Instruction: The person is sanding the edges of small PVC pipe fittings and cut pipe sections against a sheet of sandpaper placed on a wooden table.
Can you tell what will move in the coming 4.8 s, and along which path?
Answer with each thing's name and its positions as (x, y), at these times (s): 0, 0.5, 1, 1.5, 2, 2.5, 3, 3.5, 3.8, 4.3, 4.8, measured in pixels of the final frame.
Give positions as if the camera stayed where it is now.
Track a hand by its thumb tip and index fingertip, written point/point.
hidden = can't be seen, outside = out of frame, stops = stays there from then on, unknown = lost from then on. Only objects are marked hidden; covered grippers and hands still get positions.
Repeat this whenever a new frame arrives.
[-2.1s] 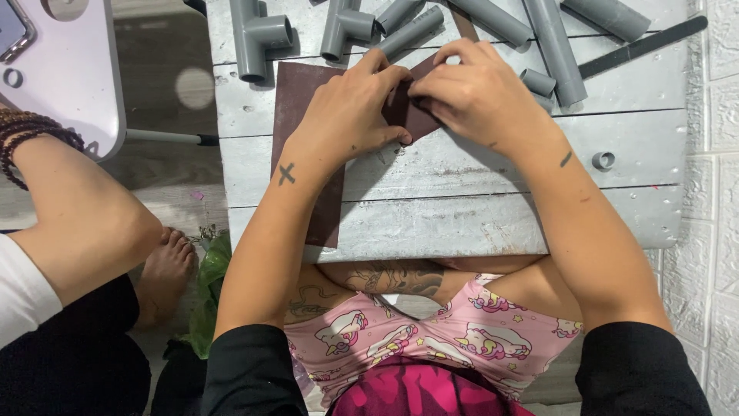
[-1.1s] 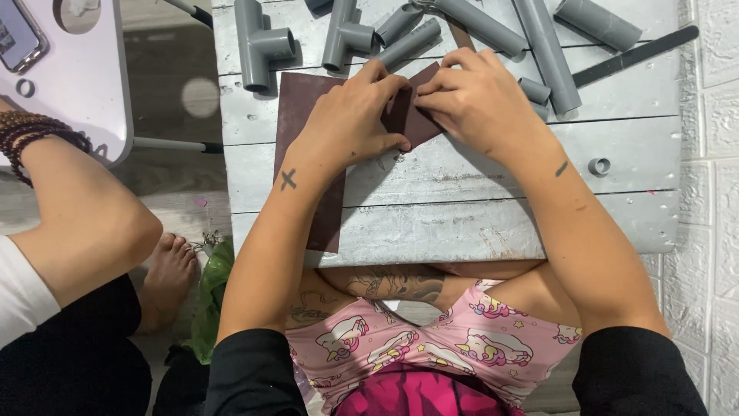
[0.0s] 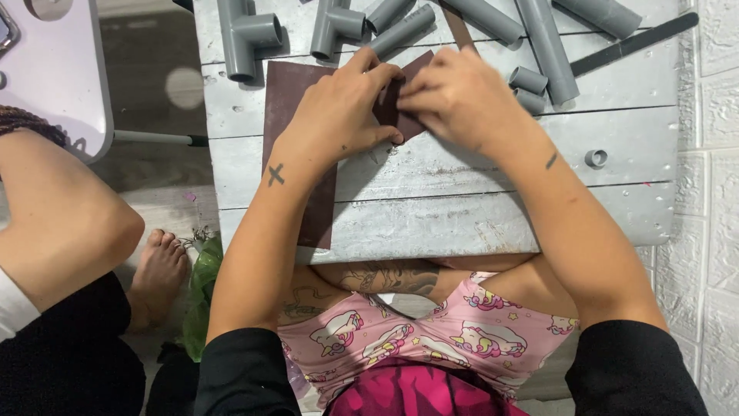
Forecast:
small gray PVC ring: hidden hidden hidden hidden hidden (428, 73) (428, 85) (409, 68) (406, 65) (406, 79) (406, 83)
left hand: (389, 142)/(393, 77) (393, 142)/(396, 76) (392, 141)/(395, 75) (390, 137)/(396, 74) (392, 137)/(397, 70) (421, 88)/(433, 1) (425, 88)/(424, 70) (405, 73)/(421, 48) (400, 71)/(419, 48) (404, 91)/(413, 69) (404, 96)/(415, 70)
right hand: (418, 109)/(403, 102) (420, 112)/(408, 107) (431, 94)/(420, 92) (428, 87)/(421, 84) (422, 86)/(414, 81) (443, 70)/(431, 27) (444, 84)/(419, 51) (421, 85)/(411, 63) (416, 99)/(403, 64) (423, 113)/(408, 83) (419, 106)/(405, 87)

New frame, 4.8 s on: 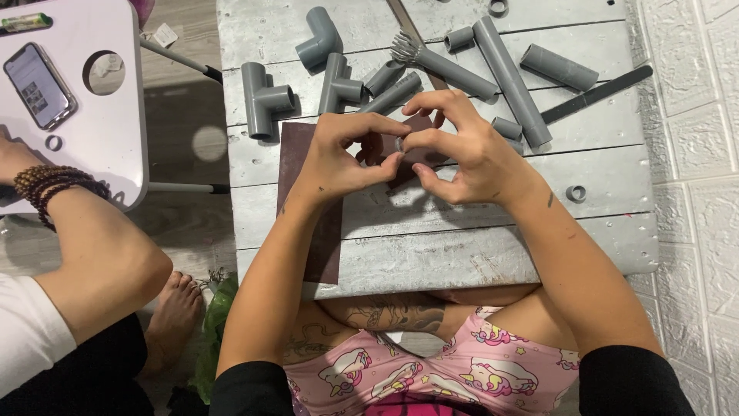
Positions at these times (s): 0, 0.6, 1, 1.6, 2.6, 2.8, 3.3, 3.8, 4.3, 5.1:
small gray PVC ring: (400, 143) (382, 110) (371, 101) (371, 99) (375, 93) (381, 96) (397, 121) (401, 132) (396, 130) (382, 112)
small folded brown sandpaper: (413, 153) (413, 153) (413, 153) (413, 153) (411, 90) (408, 95) (413, 130) (434, 149) (417, 134) (427, 129)
left hand: (398, 153)/(406, 133) (386, 128)/(390, 98) (377, 119)/(379, 87) (375, 118)/(378, 85) (382, 112)/(375, 84) (388, 113)/(382, 85) (395, 130)/(400, 108) (397, 143)/(406, 121) (393, 147)/(399, 121) (388, 122)/(392, 100)
right hand: (411, 162)/(399, 147) (450, 123)/(412, 106) (476, 353)/(494, 412) (498, 367)/(487, 363) (433, 104)/(421, 90) (427, 109)/(406, 101) (416, 123)/(411, 123) (427, 130)/(416, 122) (432, 135)/(412, 131) (436, 115)/(421, 100)

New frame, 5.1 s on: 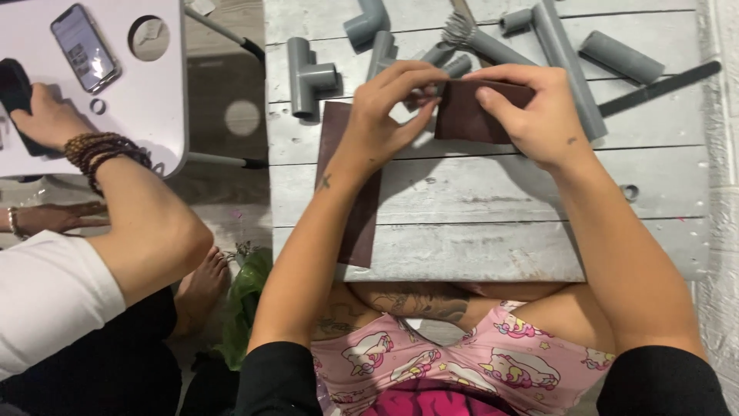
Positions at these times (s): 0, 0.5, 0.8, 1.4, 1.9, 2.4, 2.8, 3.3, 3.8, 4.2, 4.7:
small gray PVC ring: (432, 91) (452, 91) (464, 91) hidden hidden hidden hidden (530, 79) (503, 89) (481, 98) (450, 110)
small folded brown sandpaper: (476, 112) (476, 89) (476, 83) (487, 90) (492, 53) (569, 86) (565, 68) (535, 68) (426, 100) (427, 104) (431, 115)
left hand: (435, 103)/(445, 80) (450, 109)/(455, 87) (450, 114)/(458, 92) (451, 108)/(449, 88) (476, 114)/(473, 124) (511, 89)/(474, 51) (489, 94)/(471, 60) (506, 97)/(482, 23) (440, 109)/(419, 80) (455, 108)/(431, 84) (437, 108)/(444, 91)
right hand: (483, 99)/(470, 83) (481, 110)/(477, 65) (487, 114)/(477, 71) (499, 121)/(493, 95) (534, 83)/(524, 69) (580, 89)/(560, 63) (583, 83)/(565, 70) (550, 90)/(540, 75) (443, 110)/(443, 98) (444, 113)/(444, 95) (454, 112)/(454, 98)

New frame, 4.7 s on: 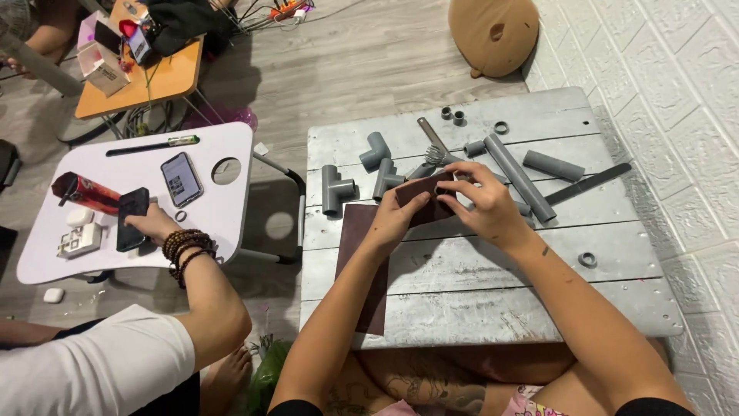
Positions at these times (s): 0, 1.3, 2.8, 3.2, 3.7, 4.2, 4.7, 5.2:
small gray PVC ring: (436, 191) (428, 183) (420, 194) (428, 185) (428, 188) (428, 187) (436, 186) (434, 189)
left hand: (428, 195)/(431, 185) (428, 188)/(430, 185) (423, 214)/(434, 204) (422, 217)/(427, 205) (420, 217)/(433, 182) (420, 222)/(429, 182) (428, 225)/(433, 172) (424, 227)/(431, 179)
right hand: (439, 192)/(437, 183) (425, 183)/(426, 175) (418, 195)/(417, 187) (424, 184)/(425, 177) (432, 192)/(429, 183) (433, 189)/(431, 180) (439, 194)/(438, 181) (434, 198)/(435, 185)

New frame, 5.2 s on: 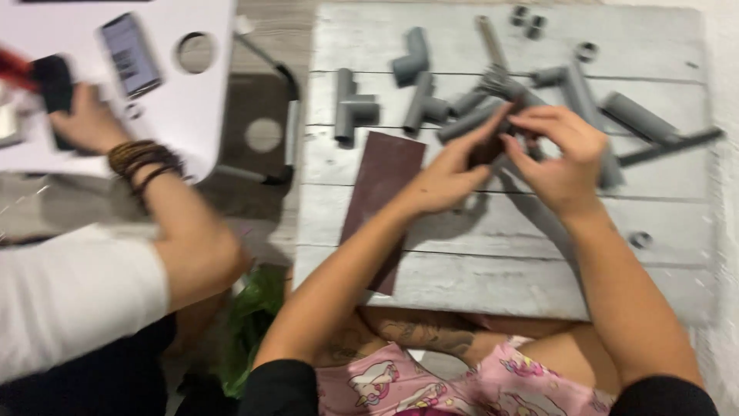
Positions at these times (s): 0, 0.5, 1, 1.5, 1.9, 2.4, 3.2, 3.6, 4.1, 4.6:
small gray PVC ring: (510, 127) (491, 134) (489, 139) (493, 137) (500, 129) (495, 134) (494, 131) (498, 128) (494, 136) (494, 148)
small folded brown sandpaper: (494, 135) (483, 133) (480, 137) (482, 134) (481, 135) (480, 136) (484, 127) (475, 128) (474, 135) (478, 171)
left hand: (480, 174)/(508, 111) (468, 171)/(494, 120) (465, 169)/(491, 122) (467, 169)/(493, 121) (466, 168)/(490, 119) (465, 168)/(490, 120) (472, 161)/(497, 130) (467, 159)/(483, 141) (467, 164)/(489, 140) (447, 175)/(480, 103)
right hand: (506, 139)/(514, 122) (491, 144)/(494, 128) (491, 148)/(492, 132) (493, 148)/(498, 129) (500, 136)/(504, 120) (495, 143)/(499, 127) (496, 135)/(498, 124) (500, 130)/(502, 121) (497, 137)/(496, 128) (503, 156)/(496, 143)

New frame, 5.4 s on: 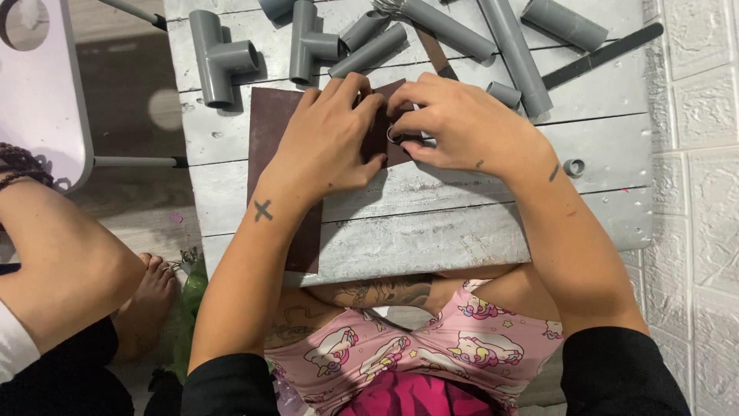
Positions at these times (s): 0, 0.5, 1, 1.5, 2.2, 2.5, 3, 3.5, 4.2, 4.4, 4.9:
small gray PVC ring: (395, 133) (396, 133) (393, 124) (389, 116) (393, 126) (395, 121) (397, 115) (389, 110) (388, 110) (395, 113) (390, 106)
right hand: (408, 142)/(400, 132) (409, 136)/(404, 131) (403, 110)/(400, 104) (395, 120)/(403, 111) (403, 127)/(395, 119) (395, 129)/(387, 115) (406, 118)/(405, 110) (398, 117)/(397, 107) (399, 117)/(400, 107) (404, 117)/(407, 112) (400, 118)/(400, 107)

